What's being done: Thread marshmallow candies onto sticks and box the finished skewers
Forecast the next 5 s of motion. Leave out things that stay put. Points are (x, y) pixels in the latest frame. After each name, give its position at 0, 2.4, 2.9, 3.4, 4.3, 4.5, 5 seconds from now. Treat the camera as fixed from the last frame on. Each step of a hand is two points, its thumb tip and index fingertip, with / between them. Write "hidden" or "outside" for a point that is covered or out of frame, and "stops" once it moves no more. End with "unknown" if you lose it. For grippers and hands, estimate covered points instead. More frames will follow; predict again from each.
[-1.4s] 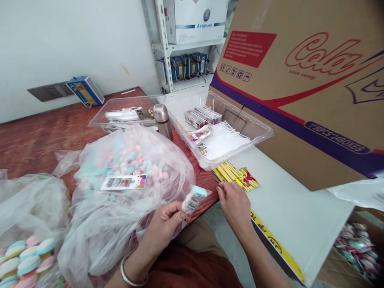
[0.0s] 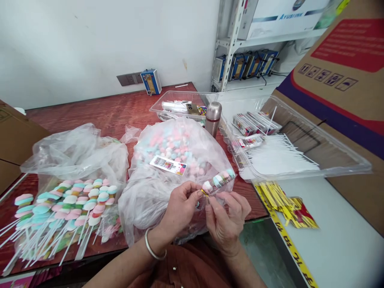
wrapped marshmallow skewer: (217, 182) outside outside hidden hidden hidden hidden
clear printed wrapper: hidden hidden hidden hidden (151, 169) (153, 173) (160, 179)
gold twist tie: (203, 193) outside hidden hidden hidden hidden hidden
left hand: (204, 191)/(205, 193) outside (19, 278)/(25, 280) (94, 198)/(91, 189) (163, 169)/(172, 165) (165, 168)/(166, 169) (155, 169)/(159, 171)

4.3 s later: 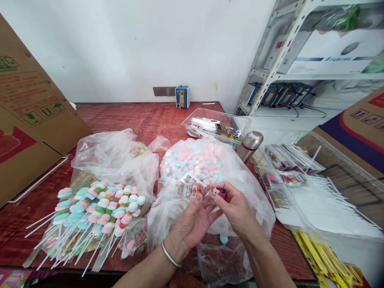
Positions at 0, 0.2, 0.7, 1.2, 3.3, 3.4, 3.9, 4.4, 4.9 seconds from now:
marshmallow skewer: hidden hidden hidden hidden hidden (197, 226) (200, 221) (204, 216) (203, 212)
stack of printed wrappers: (207, 190) (202, 188) stops
clear printed wrapper: (189, 190) (190, 196) (196, 203) (148, 214) (172, 196) (174, 196) (181, 196) (186, 198) (196, 195)
left hand: (204, 195)/(209, 190) (207, 194)/(203, 193) (194, 192)/(194, 194) (134, 203)/(133, 206) (175, 180)/(176, 180) (177, 181)/(178, 181) (186, 182)/(189, 182) (186, 181)/(193, 183) (196, 184)/(202, 188)
right hand: (211, 191)/(211, 191) (213, 197)/(218, 210) (233, 207)/(217, 207) (198, 216)/(193, 210) unknown

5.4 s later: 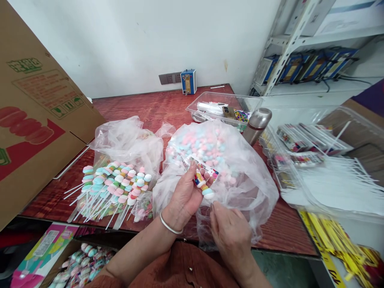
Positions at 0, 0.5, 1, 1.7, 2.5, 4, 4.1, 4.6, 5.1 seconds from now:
marshmallow skewer: (205, 188) (206, 188) (204, 186) (204, 187) (208, 179) (203, 186) (204, 185) (208, 179) (207, 180)
clear printed wrapper: (194, 172) (195, 173) (198, 173) (197, 175) (201, 172) (198, 178) (199, 178) (202, 172) (201, 174)
left hand: (196, 162)/(199, 169) (196, 160)/(197, 162) (194, 162)/(202, 168) (191, 161)/(200, 168) (208, 168)/(212, 174) (193, 159)/(199, 164) (197, 160)/(201, 164) (207, 164)/(206, 164) (205, 166)/(208, 170)
right hand: (213, 208)/(209, 205) (217, 207)/(213, 206) (214, 202)/(208, 212) (215, 209)/(211, 214) (224, 200)/(218, 210) (223, 204)/(218, 219) (224, 203)/(218, 218) (229, 206)/(223, 217) (229, 207)/(221, 209)

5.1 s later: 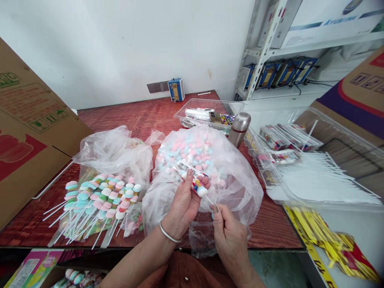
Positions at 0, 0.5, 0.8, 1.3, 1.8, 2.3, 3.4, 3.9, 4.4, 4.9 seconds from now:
marshmallow skewer: (196, 185) (201, 174) (203, 182) (211, 184) (211, 185) (214, 190) (196, 182) (241, 196) (237, 189) (229, 182)
clear printed wrapper: (190, 179) (201, 173) (203, 182) (211, 184) (211, 185) (214, 190) (196, 182) (241, 196) (237, 189) (229, 180)
left hand: (193, 171)/(196, 175) (208, 178)/(211, 179) (219, 191)/(224, 193) (221, 198)/(225, 198) (223, 204)/(222, 202) (226, 209)/(222, 207) (197, 192)/(198, 194) (217, 199)/(220, 200) (216, 195)/(222, 194) (225, 193)/(226, 198)
right hand: (217, 210)/(210, 213) (215, 205)/(208, 202) (221, 199)/(215, 202) (229, 206)/(225, 216) (224, 209)/(218, 214) (265, 212)/(256, 204) (252, 202)/(245, 201) (225, 197)/(224, 199) (226, 202)/(224, 196) (228, 196)/(224, 195)

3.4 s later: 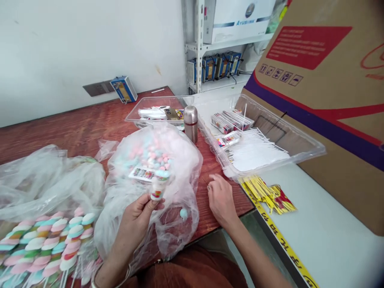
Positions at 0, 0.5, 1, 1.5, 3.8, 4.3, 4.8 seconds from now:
marshmallow skewer: (158, 188) (200, 186) (196, 181) (187, 177) outside hidden hidden
clear printed wrapper: (158, 188) (200, 186) (196, 181) (188, 175) outside hidden hidden
left hand: (160, 198)/(163, 198) (180, 198)/(184, 197) (179, 194)/(185, 191) (185, 190)/(188, 193) outside outside unknown
right hand: (213, 187)/(209, 188) (185, 193)/(187, 195) (187, 198)/(186, 192) (189, 191)/(187, 191) unknown

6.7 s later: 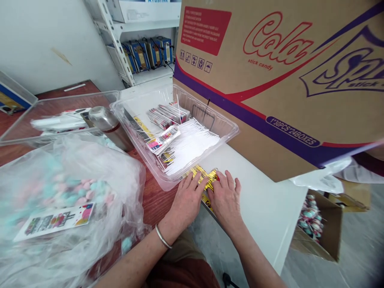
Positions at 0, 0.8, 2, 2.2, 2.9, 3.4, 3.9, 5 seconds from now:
bunch of gold twist ties: hidden (214, 182) (236, 176) (232, 180) (211, 205) (197, 202) (197, 193) (184, 206)
left hand: (199, 192)/(207, 178) (206, 186)/(211, 179) (212, 190)/(208, 167) (219, 190)/(220, 173) (225, 200)/(218, 210) (190, 181)/(197, 183) (200, 197)/(202, 187) (180, 211)/(182, 221)
right hand: (214, 187)/(211, 183) (218, 188)/(214, 187) (233, 173)/(232, 179) (221, 180)/(222, 188) (210, 205)/(202, 179) (208, 215)/(214, 226) (209, 210)/(208, 207) (192, 206)/(188, 215)

